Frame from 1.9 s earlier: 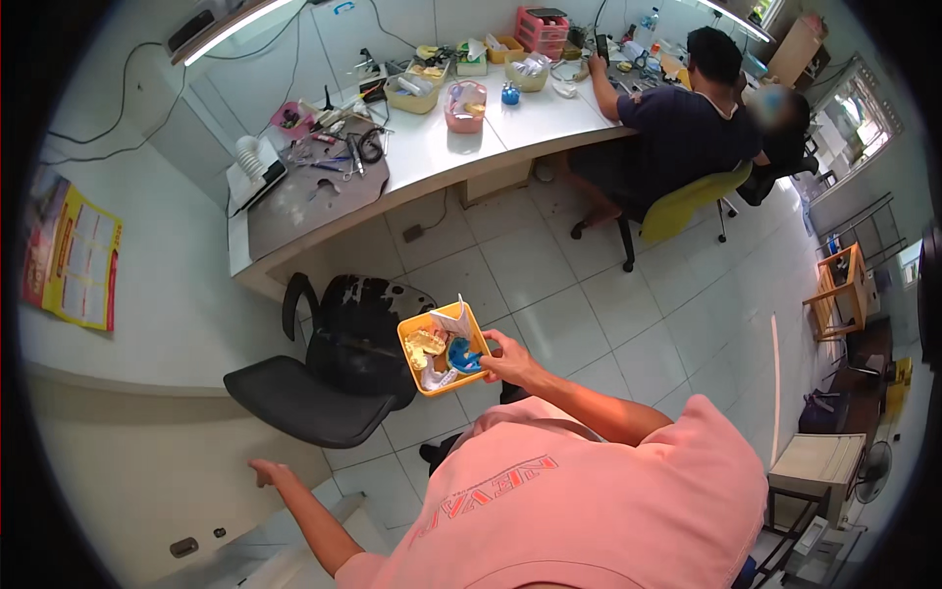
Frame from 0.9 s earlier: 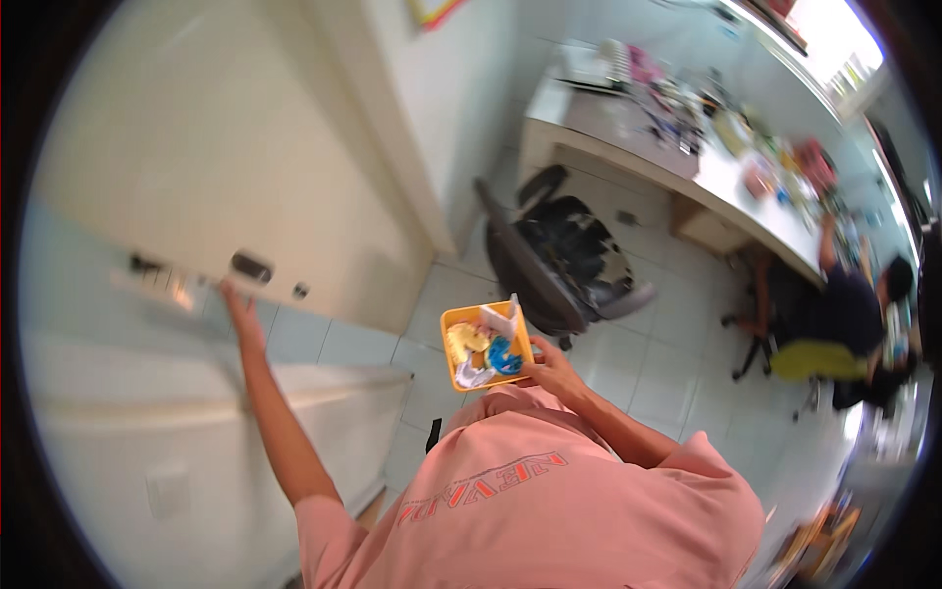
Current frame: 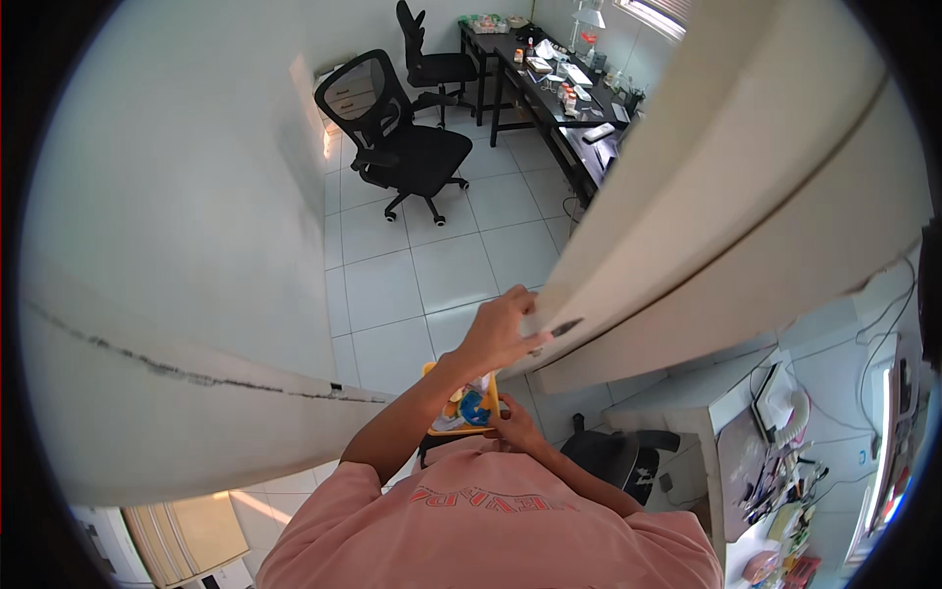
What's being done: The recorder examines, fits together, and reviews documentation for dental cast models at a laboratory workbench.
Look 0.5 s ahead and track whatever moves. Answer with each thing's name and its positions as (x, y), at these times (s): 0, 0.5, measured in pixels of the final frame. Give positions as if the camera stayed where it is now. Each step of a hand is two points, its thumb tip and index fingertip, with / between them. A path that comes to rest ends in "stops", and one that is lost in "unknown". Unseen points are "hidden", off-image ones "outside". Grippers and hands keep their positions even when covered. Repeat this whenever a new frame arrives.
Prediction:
yellow plastic basket: (462, 401) (456, 291)
cream door: (692, 191) (743, 272)
yellow dental cast: (454, 371) (443, 280)
pale blue dental cast: (447, 401) (436, 308)
left hand: (548, 338)/(538, 312) (568, 352)/(593, 319)
right hand: (488, 422)/(493, 400) (474, 316)/(487, 302)

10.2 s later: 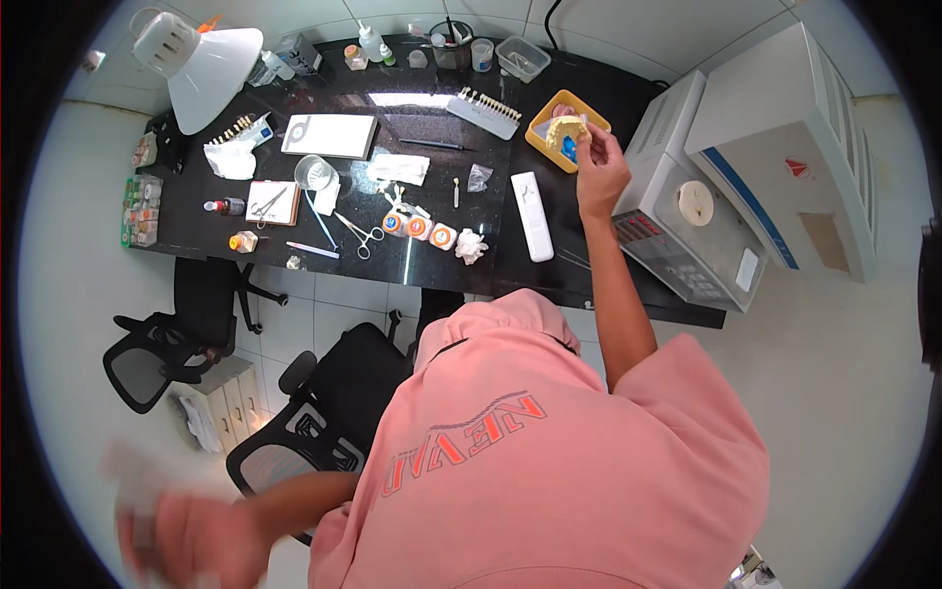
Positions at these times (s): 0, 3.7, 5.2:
yellow dental cast: (564, 131) (581, 119) (587, 201)
pale blue dental cast: hidden (562, 122) (521, 220)
right hand: (587, 136)/(592, 126) (581, 122)/(587, 114) (599, 221)/(578, 162)

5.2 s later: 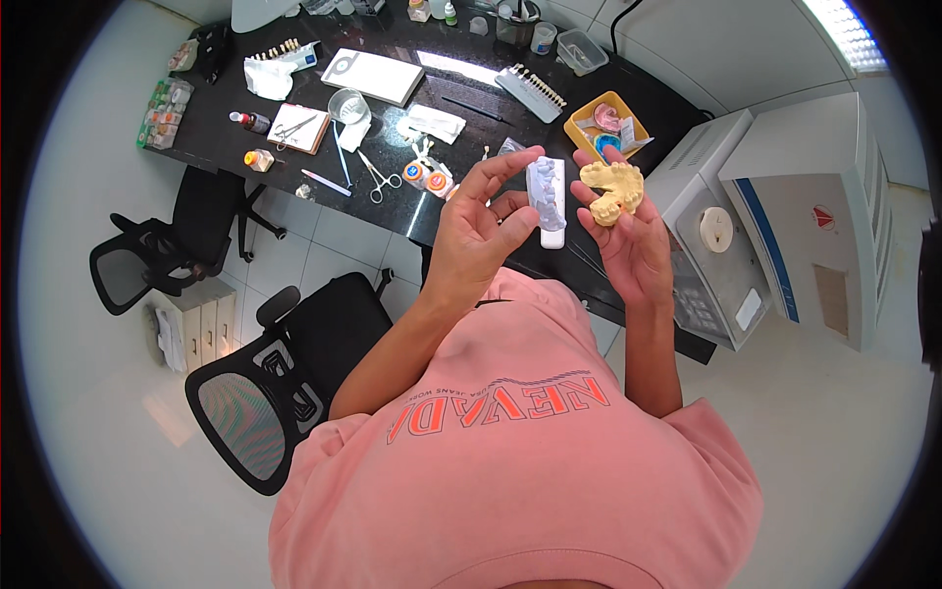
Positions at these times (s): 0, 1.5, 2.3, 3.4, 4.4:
yellow dental cast: (614, 190) (555, 207) (550, 200) (551, 188) (538, 204)
pale blue dental cast: (546, 191) (529, 213) (525, 208) (552, 218) (541, 236)
left hand: (535, 213)/(525, 152) (516, 218)/(520, 172) (508, 199)/(515, 172) (542, 239)/(524, 172) (561, 261)/(532, 188)
right hand: (624, 211)/(611, 151) (553, 246)/(568, 163) (554, 243)/(562, 159) (554, 242)/(568, 172) (549, 263)/(558, 177)

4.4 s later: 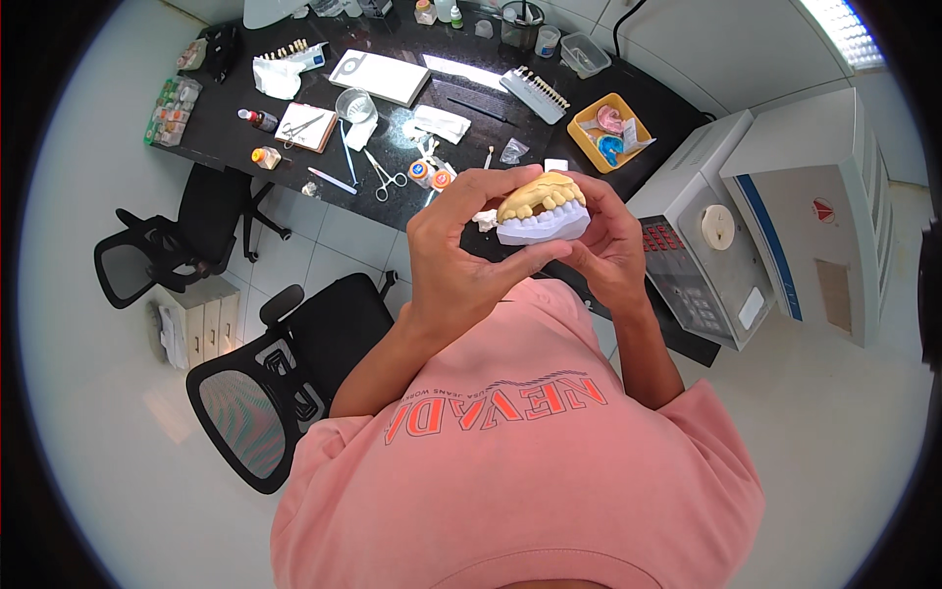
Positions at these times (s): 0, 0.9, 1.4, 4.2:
yellow dental cast: (540, 194) (541, 206) (518, 216) (601, 131)
pale blue dental cast: (543, 225) (541, 235) (516, 232) (592, 127)
left hand: (563, 249)/(535, 178) (525, 252)/(532, 182) (507, 246)/(492, 181) outside
right hand: (551, 253)/(560, 170) (539, 250)/(565, 167) (528, 242)/(525, 204) (538, 300)/(527, 305)

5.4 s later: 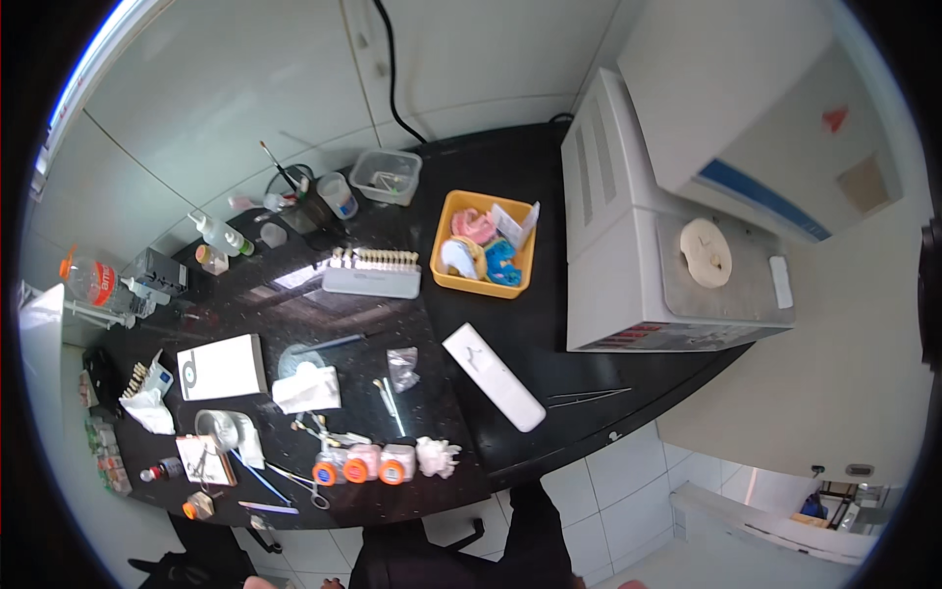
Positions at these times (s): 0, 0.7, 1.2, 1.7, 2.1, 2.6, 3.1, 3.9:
pale blue dental cast: (456, 259) (456, 259) (456, 259) (456, 259) (456, 259) (456, 259) (456, 259) (456, 228)
black mesh-back office chair: (434, 567) (434, 567) (427, 544) (457, 518) (463, 490) (457, 503) (459, 497) (474, 485)
left hand: (349, 586)/(338, 577) (336, 572)/(327, 566) (335, 568)/(328, 562) (352, 550)/(345, 551) (352, 545)/(355, 546) (357, 545)/(354, 543) (354, 495)/(327, 494) (362, 485)/(336, 491)
right hand: (562, 565)/(570, 561) (538, 577)/(547, 573) (546, 588)/(557, 584) (557, 556)/(575, 547) (559, 524)/(578, 508) (554, 509)/(573, 495) (541, 497)/(546, 491) (449, 241)/(480, 221)

